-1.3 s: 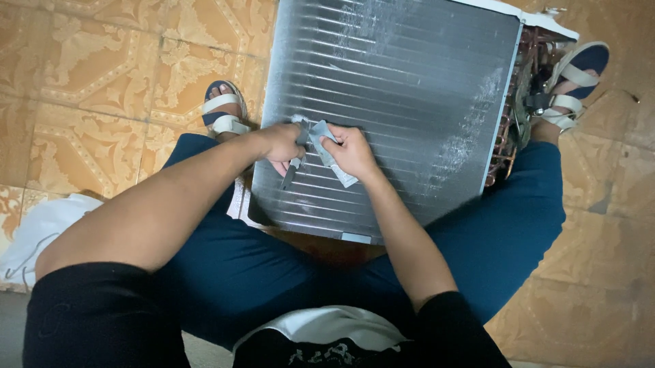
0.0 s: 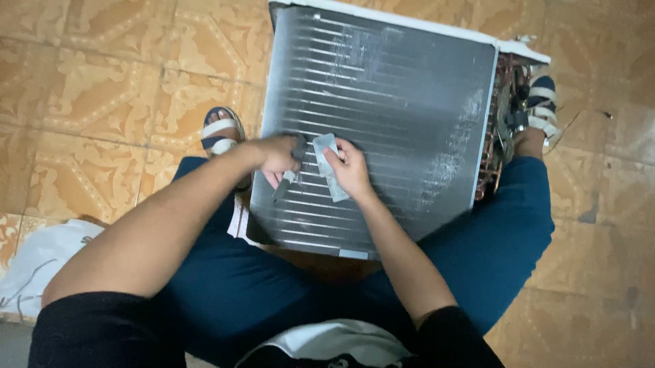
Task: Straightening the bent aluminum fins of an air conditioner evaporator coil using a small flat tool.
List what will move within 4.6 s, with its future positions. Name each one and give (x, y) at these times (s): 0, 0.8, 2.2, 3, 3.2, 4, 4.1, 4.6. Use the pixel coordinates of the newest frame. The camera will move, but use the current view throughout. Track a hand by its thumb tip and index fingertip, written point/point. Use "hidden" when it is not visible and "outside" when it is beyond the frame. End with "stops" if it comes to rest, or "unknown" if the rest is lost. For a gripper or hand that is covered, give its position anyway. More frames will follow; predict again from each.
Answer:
right hand: (327, 152)/(328, 142) (312, 152)/(315, 150) (314, 156)/(316, 135) (315, 155)/(317, 137) (316, 156)/(317, 138) (310, 154)/(314, 134) (309, 153)/(312, 133) (318, 148)/(323, 126)

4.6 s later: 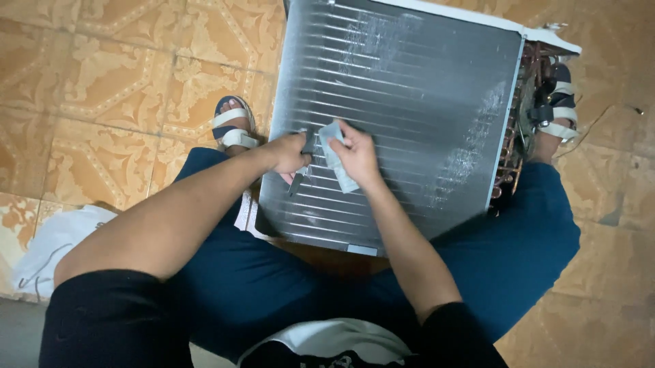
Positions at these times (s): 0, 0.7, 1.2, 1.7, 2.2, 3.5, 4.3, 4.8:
right hand: (331, 142)/(336, 121) (325, 147)/(327, 125) (330, 143)/(332, 122) (324, 152)/(324, 131) (323, 154)/(324, 135) stops

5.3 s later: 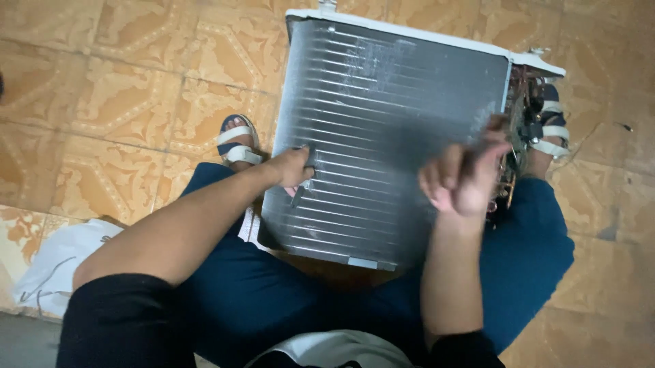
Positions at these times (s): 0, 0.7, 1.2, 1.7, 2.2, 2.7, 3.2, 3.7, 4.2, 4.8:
folded gray sandpaper piece: (472, 160) (398, 147) (335, 163) (330, 165) (328, 164) (334, 161) (329, 163) stops
right hand: (507, 150)/(497, 128) (389, 149)/(411, 121) (328, 165)/(337, 151) (325, 168)/(333, 148) (323, 169)/(332, 149) (328, 158)/(337, 140) (322, 165)/(330, 147) stops

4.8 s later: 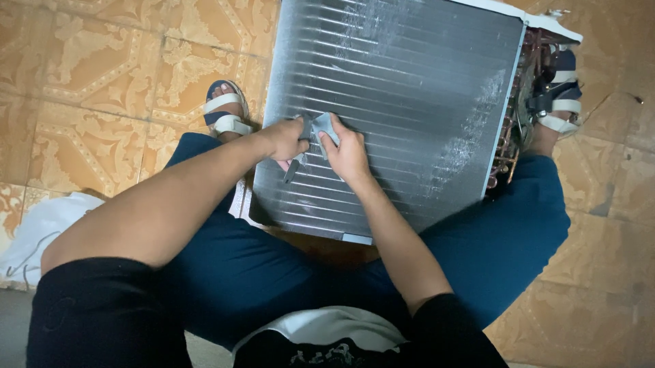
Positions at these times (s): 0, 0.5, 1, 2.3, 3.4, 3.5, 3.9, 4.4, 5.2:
folded gray sandpaper piece: (326, 137) (326, 141) (329, 145) (331, 146) (321, 141) (324, 147) (337, 142) (338, 145) (328, 142)
right hand: (322, 137)/(330, 116) (323, 138)/(329, 118) (324, 144)/(330, 124) (320, 142)/(327, 121) (317, 145)/(321, 128) (316, 144)/(318, 127) (330, 133)/(336, 116) (328, 132)/(334, 117) (319, 138)/(326, 124)

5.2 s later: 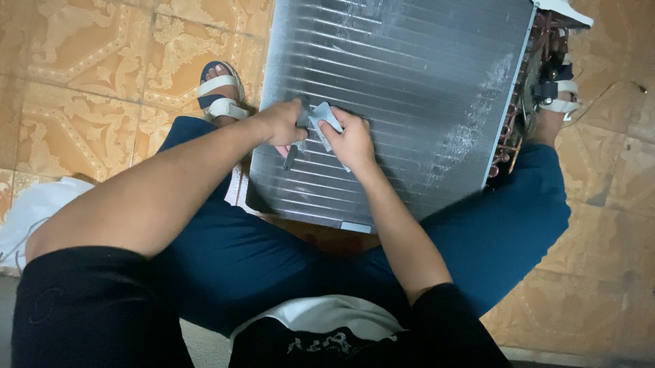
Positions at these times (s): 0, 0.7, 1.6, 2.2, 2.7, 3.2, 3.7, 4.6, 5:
folded gray sandpaper piece: (329, 129) (328, 128) (323, 126) (324, 126) (323, 126) (323, 125) (322, 124) stops
left hand: (305, 135)/(296, 120) (304, 137)/(295, 121) (303, 133)/(297, 117) (305, 137)/(298, 116) (302, 130)/(297, 106) (301, 137)/(293, 111) stops

